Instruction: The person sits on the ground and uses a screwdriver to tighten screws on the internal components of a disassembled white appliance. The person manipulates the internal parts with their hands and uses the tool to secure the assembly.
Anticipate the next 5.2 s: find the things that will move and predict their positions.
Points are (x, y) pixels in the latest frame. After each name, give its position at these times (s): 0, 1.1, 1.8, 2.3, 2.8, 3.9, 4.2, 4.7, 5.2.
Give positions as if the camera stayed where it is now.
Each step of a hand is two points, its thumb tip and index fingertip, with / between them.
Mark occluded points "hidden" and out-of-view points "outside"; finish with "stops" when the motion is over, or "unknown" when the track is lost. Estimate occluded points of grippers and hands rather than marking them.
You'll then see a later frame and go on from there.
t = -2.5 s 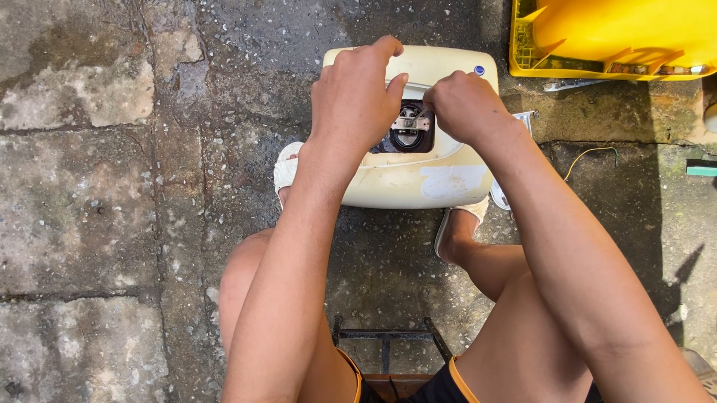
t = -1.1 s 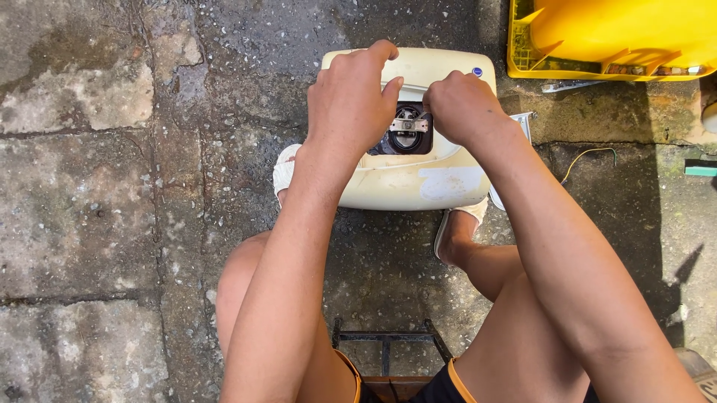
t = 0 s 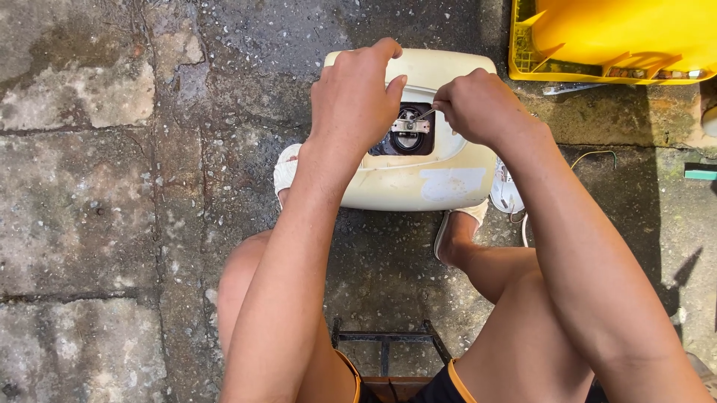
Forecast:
right hand: (439, 104)/(449, 116) (428, 103)/(445, 113) (447, 108)/(431, 113) (436, 112)/(440, 109) (441, 100)/(441, 111) (439, 102)/(441, 116) (434, 105)/(432, 109) stops

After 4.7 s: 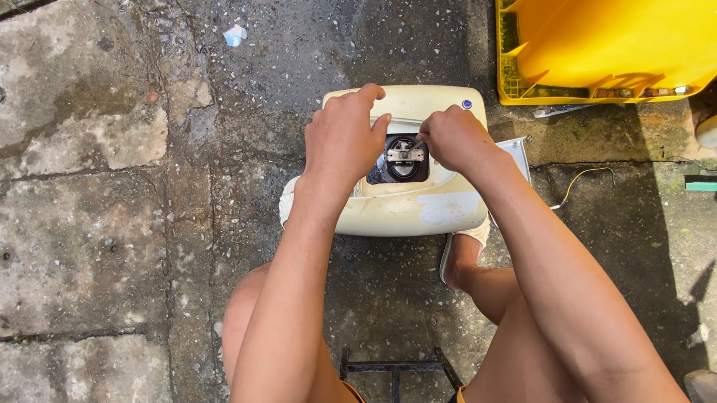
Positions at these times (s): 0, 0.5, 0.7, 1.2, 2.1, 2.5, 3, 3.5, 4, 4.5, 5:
left hand: (379, 121)/(378, 97) (377, 120)/(375, 97) (377, 122)/(375, 95) (378, 122)/(376, 98) (381, 120)/(379, 97) (377, 121)/(375, 97) (376, 121)/(374, 98) (385, 152)/(387, 134) (409, 152)/(404, 149) stops
right hand: (426, 135)/(423, 138) (426, 136)/(423, 138) (424, 138)/(422, 141) (425, 133)/(437, 137) (425, 134)/(422, 136) (422, 136)/(424, 138) (419, 143)/(428, 142) (417, 136)/(428, 134) (430, 130)/(441, 128) (429, 128)/(445, 133) (426, 139)/(441, 142)

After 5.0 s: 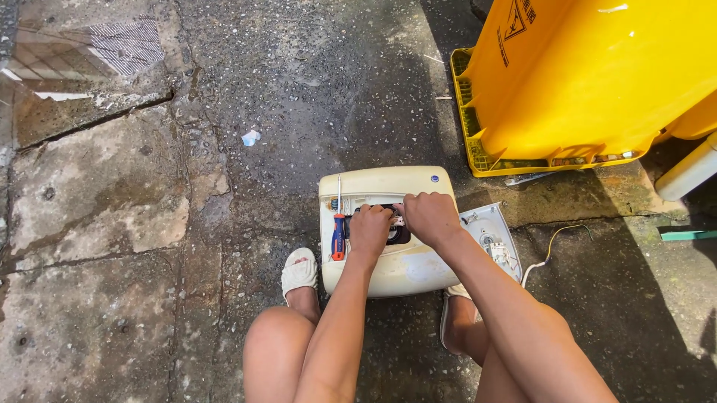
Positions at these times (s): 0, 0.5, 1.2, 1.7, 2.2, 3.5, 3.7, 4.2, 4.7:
right hand: (401, 207)/(416, 210) (400, 205)/(409, 206) (409, 200)/(412, 200) (411, 205)/(413, 204) (408, 200)/(413, 201) (406, 193)/(411, 196) (403, 195)/(410, 196) (402, 205)/(409, 205) (409, 203)/(415, 207)

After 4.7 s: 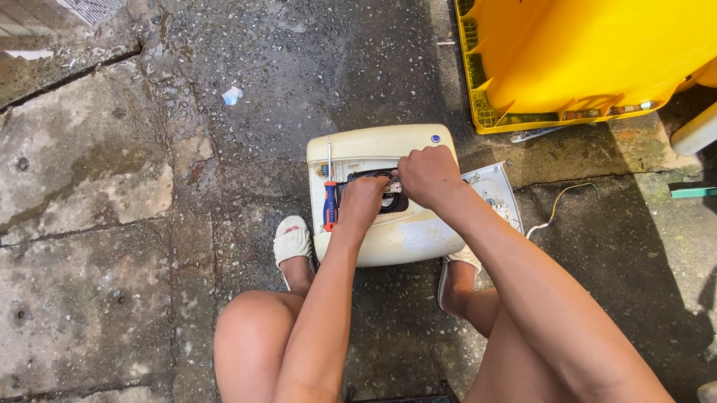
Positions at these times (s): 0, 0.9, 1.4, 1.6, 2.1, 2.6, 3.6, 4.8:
metal combination wrench: (393, 172) (392, 172) (390, 174) (390, 174) (392, 172) (390, 157) (411, 155) (349, 170)
left hand: (382, 189)/(388, 188) (387, 181)/(386, 183) (387, 186)/(384, 187) (388, 184)/(387, 183) (386, 184)/(388, 180) (366, 198)/(364, 186) (369, 196)/(368, 186) (299, 144)/(300, 122)
right hand: (406, 169)/(413, 173) (396, 166)/(406, 163) (395, 165)/(402, 164) (392, 165)/(399, 162) (394, 166)/(408, 166) (403, 149)/(408, 160) (424, 147)/(429, 162) (367, 169)/(381, 174)

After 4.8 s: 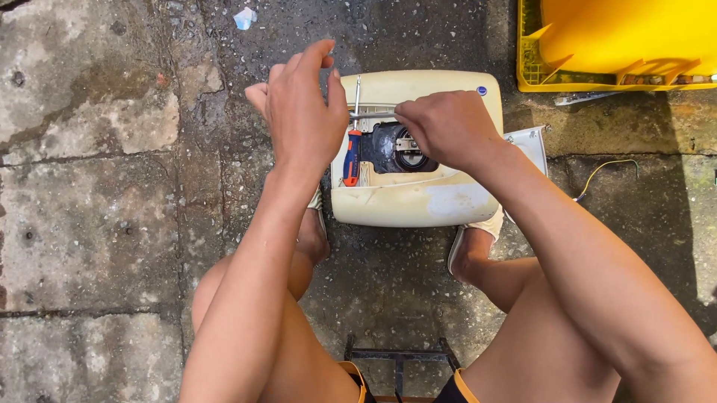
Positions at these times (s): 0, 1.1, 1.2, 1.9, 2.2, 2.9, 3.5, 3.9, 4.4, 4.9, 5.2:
metal combination wrench: (381, 115) (410, 135) (412, 113) (512, 128) (445, 44) (310, 20) (418, 103) (429, 110) (431, 118) stops
blue and orange screwdriver: (354, 137) (354, 137) (354, 137) (354, 137) (354, 137) (356, 133) (564, 112) (576, 102) (558, 109) (530, 60) (488, 47)
left hand: (331, 76)/(334, 48) (347, 81)/(355, 70) (358, 111)/(365, 105) (473, 165)/(481, 119) (428, 81)/(438, 82) (318, 19)/(321, 25) (421, 119)/(416, 115) (429, 123)/(424, 123) (428, 130)/(425, 127) (421, 131)/(420, 127) (419, 133)/(425, 124)
right hand: (402, 116)/(416, 125) (437, 137)/(437, 147) (434, 114)/(440, 126) (516, 114)/(517, 127) (504, 83)/(504, 69) (349, 128)/(366, 121) (538, 136)/(537, 114) (539, 124)/(531, 104) (527, 125)/(511, 111) (530, 66)/(498, 63) (496, 48)/(472, 53)

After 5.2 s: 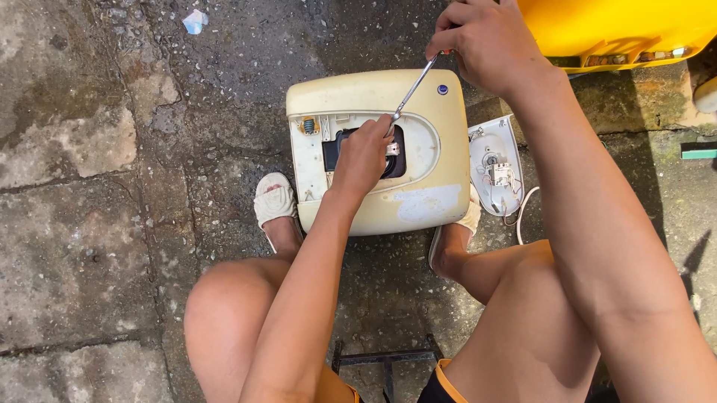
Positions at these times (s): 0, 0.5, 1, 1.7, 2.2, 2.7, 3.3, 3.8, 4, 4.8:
metal combination wrench: (391, 125) (395, 128) (396, 126) (397, 131) (394, 128) (396, 135) (389, 143) (381, 129) (384, 129) (395, 129)
blue and orange screwdriver: (435, 57) (416, 50) (401, 52) (395, 55) (405, 61) (445, 89) (450, 116) (405, 65) (391, 62) (410, 68)
left hand: (383, 140)/(389, 130) (385, 141)/(390, 131) (385, 143)/(390, 134) (386, 144)/(389, 140) (386, 141)/(386, 138) (386, 142)/(382, 145) (385, 148)/(379, 151) (383, 139)/(369, 149) (386, 138)/(370, 151) (390, 141)/(383, 143)
right hand: (452, 47)/(428, 55) (444, 39)/(416, 52) (422, 45)/(404, 64) (404, 59)/(398, 80) (417, 67)/(398, 87) (440, 83)/(416, 86) (450, 109)/(436, 110) (404, 57)/(393, 66) (383, 59)/(380, 67) (419, 62)/(399, 73)

